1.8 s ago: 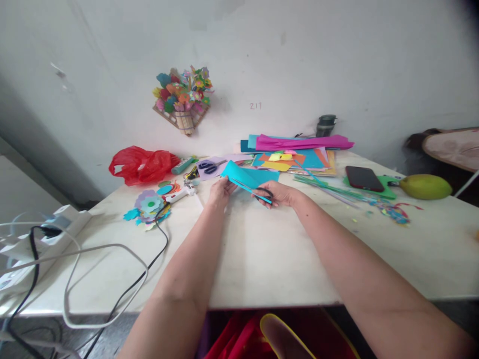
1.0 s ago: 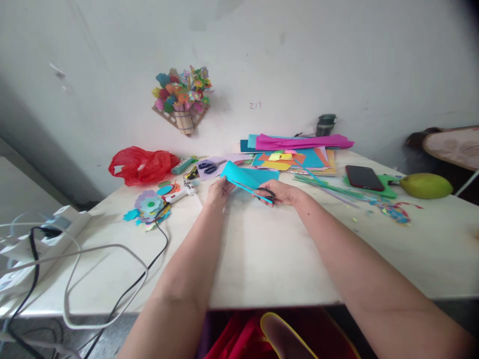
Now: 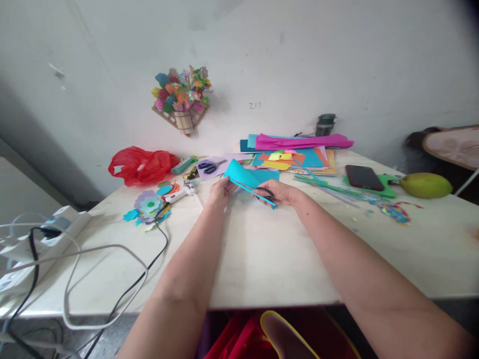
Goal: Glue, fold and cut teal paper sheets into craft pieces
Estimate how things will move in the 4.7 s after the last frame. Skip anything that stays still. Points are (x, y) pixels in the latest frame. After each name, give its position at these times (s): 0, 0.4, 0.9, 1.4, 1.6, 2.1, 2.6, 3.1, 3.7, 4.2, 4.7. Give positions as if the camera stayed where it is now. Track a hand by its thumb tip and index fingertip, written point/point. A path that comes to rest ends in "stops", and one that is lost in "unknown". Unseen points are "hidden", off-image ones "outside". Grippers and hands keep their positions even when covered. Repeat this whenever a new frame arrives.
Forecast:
left hand: (229, 177)/(228, 177) (228, 177)/(227, 177) (229, 177)/(230, 176) (228, 176)/(229, 176) (229, 177)/(230, 176) (230, 178)/(230, 176) (232, 178)/(232, 177) (231, 176)/(232, 176) (241, 180)/(240, 178) stops

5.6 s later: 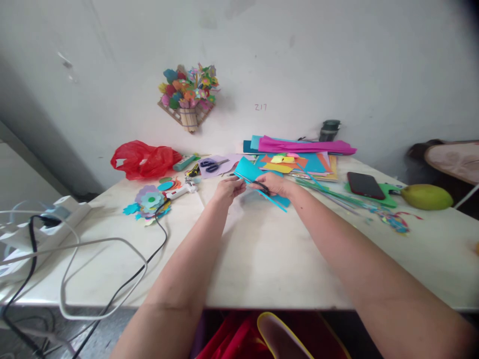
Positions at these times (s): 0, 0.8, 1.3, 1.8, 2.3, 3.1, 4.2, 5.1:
teal paper sheet: (254, 175) (254, 174) (252, 177) (256, 190) stops
thin teal paper strip: (264, 195) (262, 196) (258, 193) (234, 184) (241, 189) (251, 194) (272, 167) (326, 162)
left hand: (245, 180)/(242, 178) (244, 184)/(242, 179) (237, 182)/(236, 181) (219, 173)/(217, 173) (226, 174)/(222, 174) (232, 174)/(233, 175) (229, 175)/(230, 175) (238, 175)/(241, 176)
right hand: (247, 187)/(260, 189) (245, 186)/(259, 188) (240, 186)/(248, 188) (248, 185)/(252, 184) (259, 192)/(257, 193) (240, 190)/(247, 194) (274, 165)/(275, 177) (319, 177)/(325, 175)

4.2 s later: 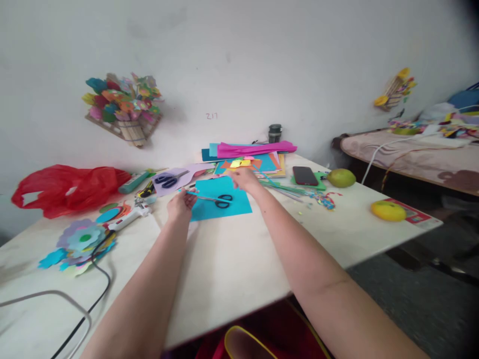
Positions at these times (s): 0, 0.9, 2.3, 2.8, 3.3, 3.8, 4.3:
black-handled scissors: (219, 200) (219, 200) (219, 200) (219, 200) (218, 201) (249, 181) (254, 185)
thin teal paper strip: (228, 175) (274, 162) hidden hidden hidden hidden hidden
left hand: (186, 189)/(187, 190) (195, 188)/(198, 188) (199, 191)/(201, 189) (181, 197)/(179, 196) (187, 197)/(182, 197) (210, 204)/(205, 193) unknown
right hand: (228, 173)/(232, 184) (271, 176)/(276, 173) (288, 184)/(291, 180) (231, 191)/(233, 191) (224, 204)/(220, 198) (252, 183)/(252, 179) (257, 185)/(259, 183)

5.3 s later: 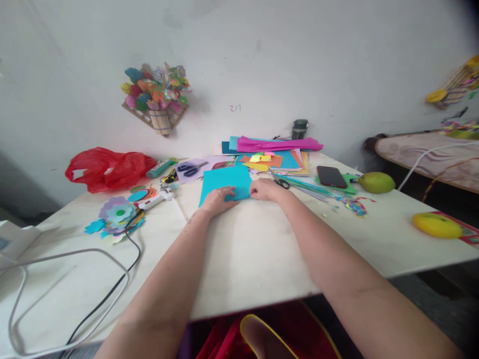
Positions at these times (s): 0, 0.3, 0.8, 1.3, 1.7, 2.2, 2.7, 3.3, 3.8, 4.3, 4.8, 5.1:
left hand: (238, 203)/(237, 196) (235, 196)/(232, 199) (234, 202)/(231, 203) (235, 203)/(232, 203) (232, 205)/(228, 204) (237, 202)/(234, 203) (240, 202)/(237, 203) (238, 202)/(233, 202) (242, 201)/(236, 194) (241, 201)/(236, 195) (247, 200)/(242, 188) (247, 200)/(239, 186)
right hand: (253, 195)/(251, 197) (249, 193)/(249, 191) (250, 199)/(250, 198) (244, 202)/(245, 200) (243, 203)/(245, 201) (245, 202)/(247, 201) (246, 203)/(248, 202) (246, 202)/(249, 202) (246, 203)/(250, 202) (252, 202)/(254, 201) (253, 201)/(260, 196) (253, 200)/(255, 178)

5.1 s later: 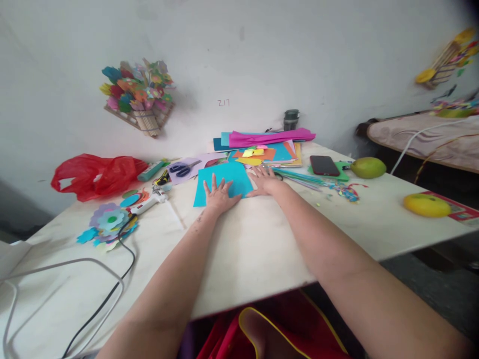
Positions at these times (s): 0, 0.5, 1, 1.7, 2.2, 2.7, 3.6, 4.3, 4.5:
left hand: (241, 196)/(233, 182) (225, 200)/(222, 195) (225, 202)/(220, 202) stops
right hand: (247, 195)/(248, 173) (248, 195)/(250, 174) (240, 198)/(234, 186) (232, 199)/(234, 199) (229, 199)/(235, 198) (228, 199)/(235, 197) (226, 200)/(232, 200) (225, 200)/(228, 200) unknown

